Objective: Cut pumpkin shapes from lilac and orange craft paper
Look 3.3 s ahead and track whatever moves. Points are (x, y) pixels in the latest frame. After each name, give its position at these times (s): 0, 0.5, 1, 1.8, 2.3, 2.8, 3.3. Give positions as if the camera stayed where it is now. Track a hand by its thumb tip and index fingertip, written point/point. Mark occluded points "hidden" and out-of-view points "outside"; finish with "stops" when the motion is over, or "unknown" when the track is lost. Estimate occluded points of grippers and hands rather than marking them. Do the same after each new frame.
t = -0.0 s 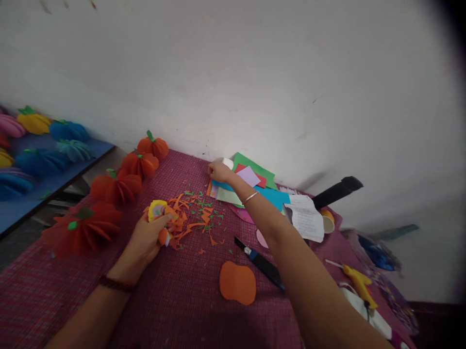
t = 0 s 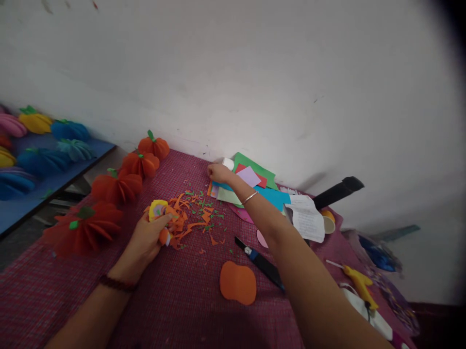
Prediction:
left hand: (176, 215)/(165, 212) (176, 215)/(167, 212) (175, 215)/(165, 211) (162, 213)/(155, 210) stops
right hand: (214, 176)/(210, 176) (205, 183)/(199, 183) (197, 194)/(190, 194) (207, 224)/(201, 198) (204, 222)/(199, 217) (181, 228)/(168, 206) (175, 227)/(172, 225)

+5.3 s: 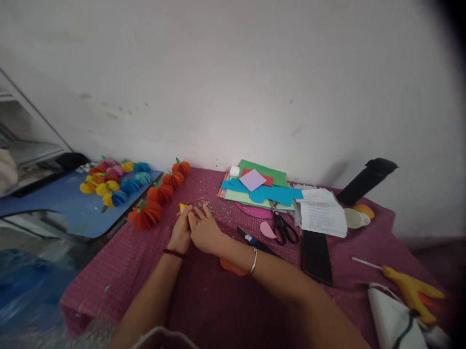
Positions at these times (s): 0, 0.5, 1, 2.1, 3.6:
left hand: (196, 205)/(193, 209) (184, 201)/(181, 207) unknown
right hand: (191, 228)/(186, 215) (246, 207)/(247, 206) (247, 200)/(245, 202) (249, 209)/(245, 207) (226, 206)/(226, 205)

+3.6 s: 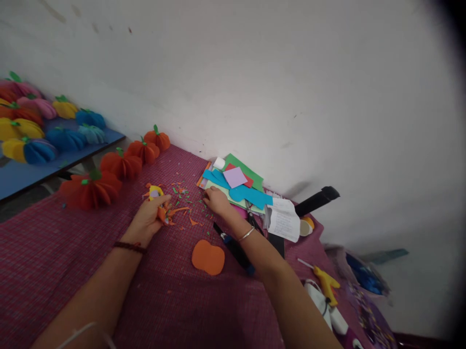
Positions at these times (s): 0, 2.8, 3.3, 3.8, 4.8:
right hand: (205, 198)/(204, 197) (236, 249)/(229, 235) (214, 238)/(206, 239) (214, 240)/(204, 243) (204, 239)/(202, 243)

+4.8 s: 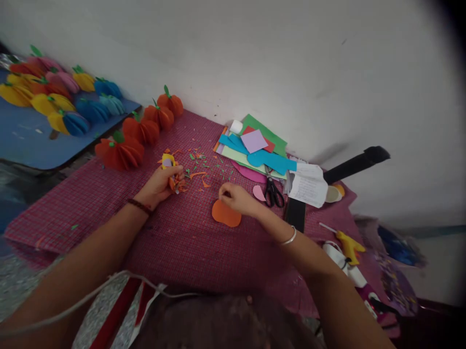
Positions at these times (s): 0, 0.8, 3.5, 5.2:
bunch of orange, yellow and green paper scraps: (174, 174) (173, 177) (177, 162) (167, 155)
left hand: (183, 170)/(176, 168) (183, 172)/(176, 170) (189, 156)/(182, 156) (178, 152)/(170, 149)
right hand: (222, 198)/(220, 202) (195, 232)/(193, 232) (224, 174)/(220, 176) (220, 159)/(220, 161)

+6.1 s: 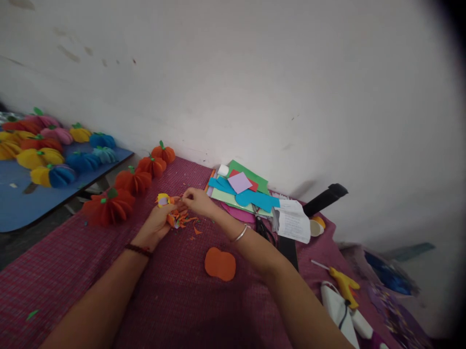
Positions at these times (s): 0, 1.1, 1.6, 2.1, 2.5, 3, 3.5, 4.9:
bunch of orange, yellow and green paper scraps: (172, 212) (167, 211) (172, 212) (164, 208) (164, 209) (168, 209) (165, 209) (171, 212)
left hand: (179, 208)/(178, 200) (177, 199)/(170, 201) (182, 199)/(179, 198) (176, 200)/(168, 198) (171, 204)/(165, 199) (173, 207)/(168, 200) (170, 206)/(165, 200) (178, 208)/(174, 201)
right hand: (187, 200)/(184, 202) (185, 197)/(183, 198) (178, 208)/(173, 201) (188, 207)/(183, 201) (195, 232)/(183, 222) (193, 219)/(190, 220) (194, 205)/(191, 205) (181, 212)/(168, 201)

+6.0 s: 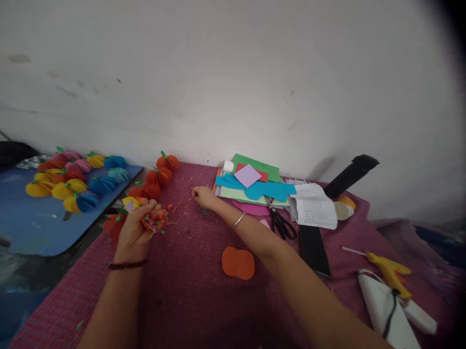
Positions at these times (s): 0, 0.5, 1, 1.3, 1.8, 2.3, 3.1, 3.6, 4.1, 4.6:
bunch of orange, yellow and green paper scraps: (149, 215) (153, 215) (154, 215) (154, 214) (148, 215) (150, 214) (150, 216) (173, 216) stops
left hand: (157, 207)/(144, 207) (160, 208)/(149, 206) (161, 208)/(150, 206) (160, 207)/(149, 205) (157, 207)/(144, 205) (157, 208)/(144, 204) (157, 206)/(145, 205) (179, 211)/(176, 205) unknown
right hand: (196, 197)/(193, 198) (194, 197)/(191, 199) (190, 198)/(188, 199) (181, 204)/(179, 203) (170, 209)/(175, 208) (168, 207)/(166, 206) (171, 224)/(172, 224) (183, 207)/(177, 206) (182, 202)/(178, 203) (171, 192)/(167, 192)

